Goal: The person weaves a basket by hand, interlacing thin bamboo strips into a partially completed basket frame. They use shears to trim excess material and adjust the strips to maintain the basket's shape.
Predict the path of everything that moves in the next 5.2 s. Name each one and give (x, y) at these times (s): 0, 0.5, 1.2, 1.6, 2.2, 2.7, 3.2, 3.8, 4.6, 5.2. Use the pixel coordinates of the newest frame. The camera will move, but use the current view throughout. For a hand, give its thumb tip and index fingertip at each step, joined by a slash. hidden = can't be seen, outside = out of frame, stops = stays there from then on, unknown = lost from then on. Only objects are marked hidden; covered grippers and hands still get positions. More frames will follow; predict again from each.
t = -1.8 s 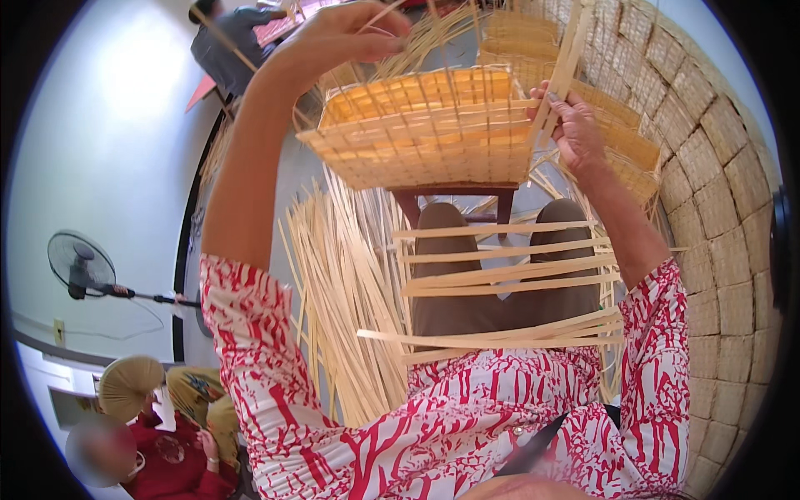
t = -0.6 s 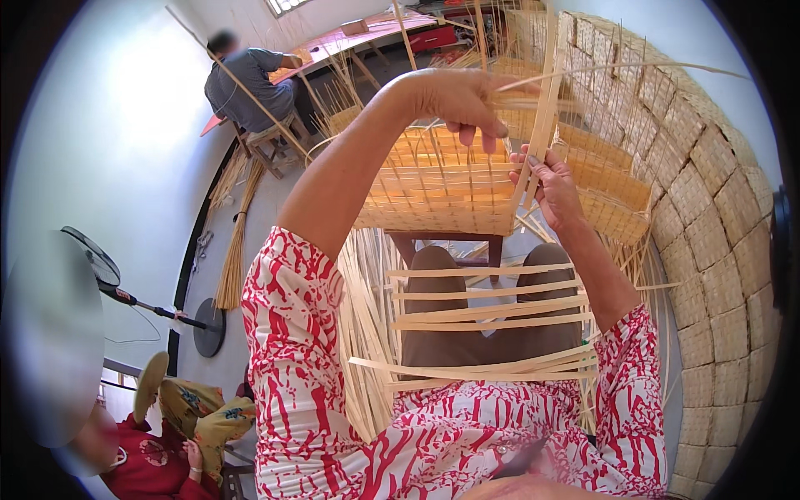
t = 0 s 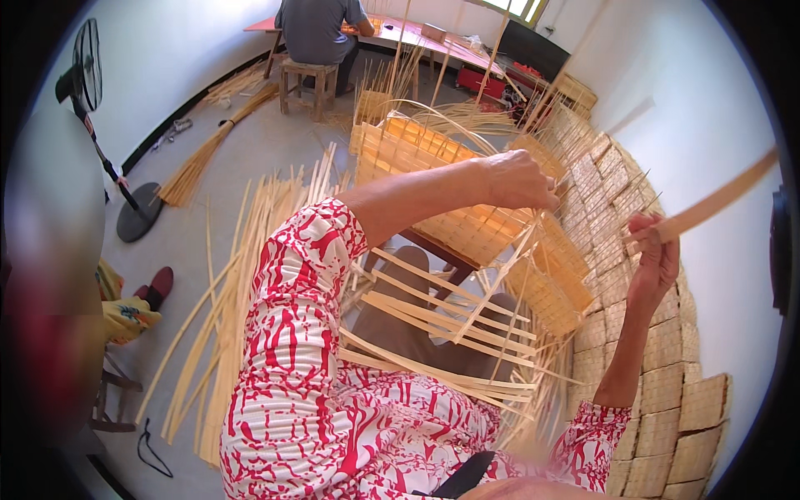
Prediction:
partly woven bamboo basket: (444, 194) (432, 177) (429, 169) (462, 191) (448, 186) (446, 183) (442, 185) (454, 187) (448, 185) (458, 192)
flat bamboo strip: (700, 210) (451, 122) (460, 137) (479, 148) (462, 149) (466, 148) (463, 152) (476, 152) (462, 149) (462, 151)
left hand: (535, 198)/(543, 200) (526, 237)/(529, 227) (529, 228)/(535, 224) (536, 47)/(496, 24) (361, 96)/(367, 91) (362, 94)/(366, 92) (369, 108)/(372, 106) (422, 124)/(429, 115) (418, 136)/(419, 136) (442, 154)/(440, 153)
right hand: (653, 233)/(650, 215) (539, 178)/(534, 179) (524, 189)/(528, 192) (561, 177)/(543, 164) (563, 196)/(557, 189) (560, 196)/(552, 191) (562, 206)/(558, 200) (567, 200)/(560, 193) (558, 206)/(556, 200) (462, 152)/(462, 149)

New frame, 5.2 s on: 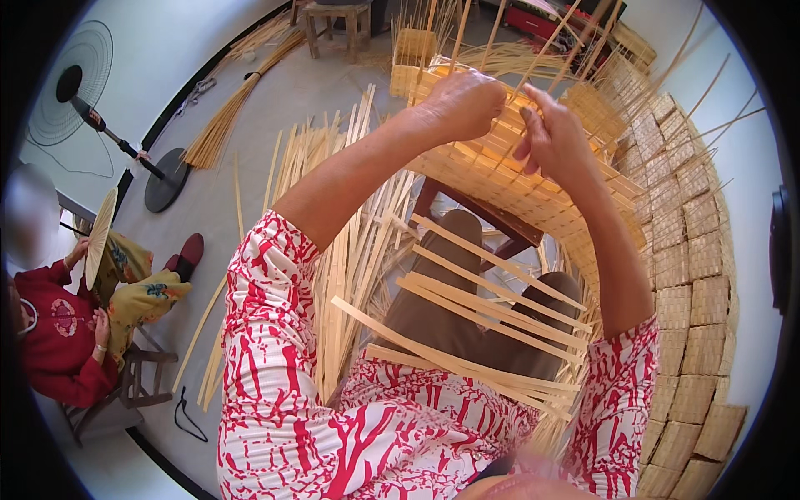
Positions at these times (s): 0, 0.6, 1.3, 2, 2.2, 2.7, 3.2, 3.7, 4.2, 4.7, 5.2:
flat bamboo strip: (519, 106) (524, 114) (528, 121) (537, 121) (530, 118) (539, 128) (539, 131) (522, 118) (532, 120) (523, 120) hidden
left hand: (493, 108)/(491, 107) (491, 113)/(499, 114) (501, 121)/(501, 109) (570, 143)/(574, 130) (580, 149)/(587, 132) (596, 157)/(595, 154) (586, 166)/(583, 163) (577, 164)/(579, 160) (490, 96)/(496, 85) (486, 91)/(481, 86) (408, 223)/(408, 219)
right hand: (521, 110)/(520, 104) (523, 83)/(528, 88) (523, 77)/(519, 80) (619, 132)/(612, 118) (609, 125)/(599, 111) (617, 118)/(612, 105) (612, 117)/(614, 126) (618, 139)/(617, 122) (637, 183)/(631, 170) (632, 179)/(629, 167) (604, 313)/(600, 310)

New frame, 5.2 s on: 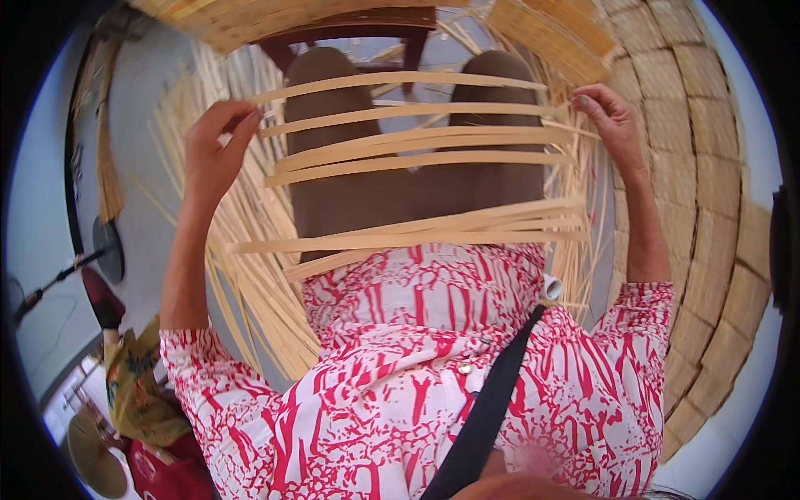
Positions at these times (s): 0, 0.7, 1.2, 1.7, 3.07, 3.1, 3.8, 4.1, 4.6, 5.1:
partly woven bamboo basket: (325, 12) (325, 12) (325, 12) (325, 12) outside outside outside outside stops
flat bamboo strip: (406, 237) (422, 227) (411, 217) (396, 192) hidden hidden hidden hidden hidden hidden
left hand: (251, 116)/(251, 110) (254, 236)/(254, 232) (256, 216)/(249, 212) (242, 179)/(238, 173) unknown
right hand: (583, 97)/(576, 94) (588, 191)/(578, 179) (603, 229)/(606, 211) (566, 233)/(558, 230) outside outside outside outside outside outside

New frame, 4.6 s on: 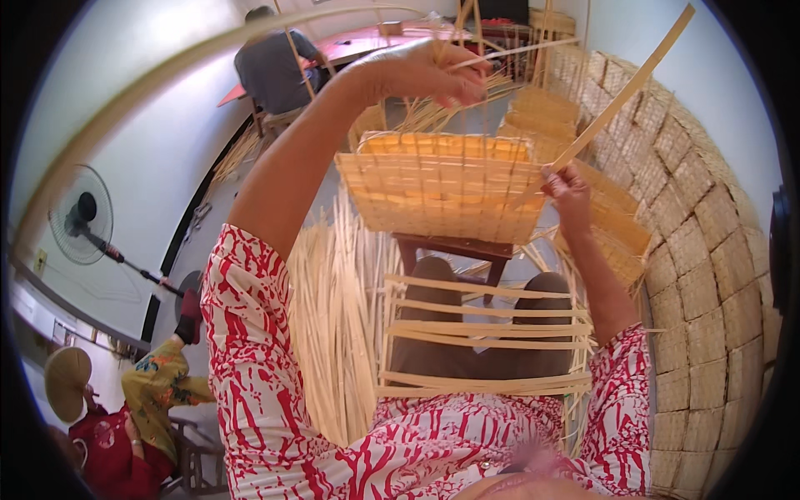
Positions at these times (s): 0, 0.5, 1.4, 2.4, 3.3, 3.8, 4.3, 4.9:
partly woven bamboo basket: (444, 187) (446, 186) (388, 197) (383, 205) (436, 194) (432, 188) (430, 201) (433, 197)
flat bamboo strip: (612, 110) (616, 110) (439, 68) (444, 135) (459, 129) (436, 132) (444, 148) (456, 149)
left hand: (485, 96)/(487, 73) (524, 119)/(533, 94) (504, 209)/(510, 203) (229, 23)/(186, 45) (384, 119)/(372, 104) (395, 125)/(390, 121) (392, 121)/(391, 125) (412, 121)/(408, 117)
right hand: (546, 168)/(553, 181) (541, 174)/(551, 189) (556, 148)/(559, 152) (569, 191)/(565, 166) (573, 155)/(570, 154) (419, 138)/(411, 131) (422, 144)/(423, 142) (437, 158)/(426, 145)

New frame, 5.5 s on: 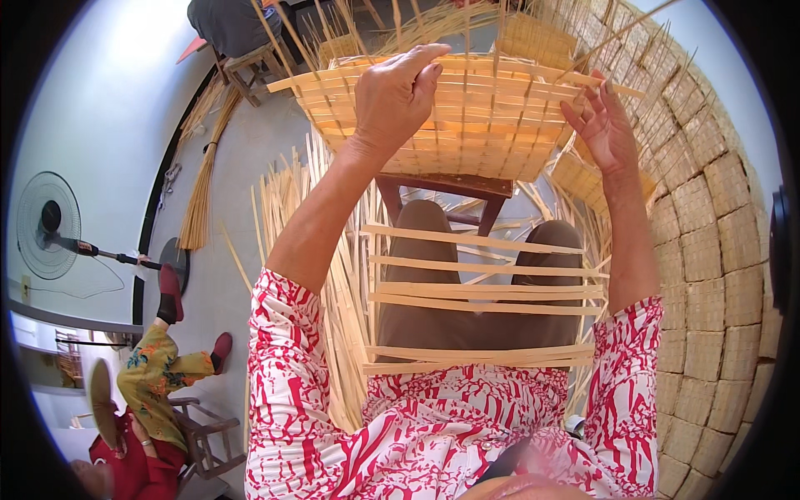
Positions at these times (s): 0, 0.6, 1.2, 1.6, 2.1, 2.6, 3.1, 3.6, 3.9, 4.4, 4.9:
partly woven bamboo basket: (438, 119) (445, 119) (452, 115) (433, 115) (426, 118) (435, 118) (446, 121) (436, 113) (440, 119) (427, 116) (413, 120)
flat bamboo strip: (460, 66) (474, 86) (471, 71) (444, 62) (433, 68) (422, 69) (413, 64) (385, 74) (383, 76) (366, 82) (366, 82)
left hand: (443, 67)/(446, 50) (458, 66)/(454, 62) (456, 60)/(450, 57) (538, 78)/(541, 72) (536, 83)/(537, 80) (464, 94)/(469, 54) (468, 96)/(481, 69) (413, 98)/(396, 55) (415, 101)/(404, 60) (337, 129)/(301, 111) (307, 146)/(303, 139)
right hand: (608, 85)/(589, 73) (604, 96)/(594, 88) (603, 126)/(605, 123) (567, 69)/(568, 70) (566, 56)/(565, 58) (560, 64)/(563, 65) (578, 68)/(578, 71) (582, 73)/(582, 77) (583, 72)/(584, 80) (596, 111)/(599, 93) (519, 148)/(516, 138)

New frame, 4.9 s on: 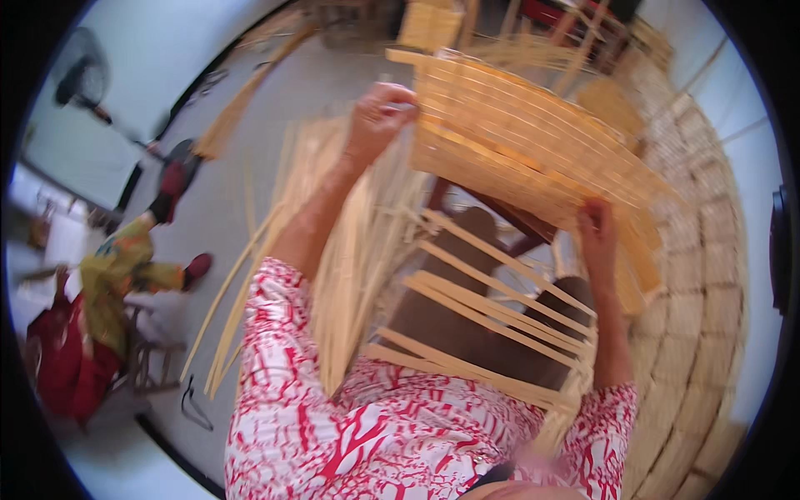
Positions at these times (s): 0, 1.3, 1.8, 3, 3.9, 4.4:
partly woven bamboo basket: (525, 144) (483, 134) (501, 132) (538, 133) (552, 144) (557, 160)
flat bamboo strip: (544, 97) (544, 97) (544, 97) (544, 97) (620, 94) (634, 111)
bunch of short bamboo strips: (498, 294) (497, 309) (488, 319) (482, 333) (518, 345) (518, 345)
left hand: (418, 109)/(417, 100) (449, 216)/(446, 180) (561, 162)/(548, 115) (608, 187)/(602, 183) (651, 162)/(657, 148) (652, 175)/(649, 174)
right hand: (586, 213)/(587, 203) (529, 320)/(530, 321) (523, 348)/(525, 344) (512, 356)/(507, 344) (667, 182)/(652, 168) (665, 192)/(646, 175)

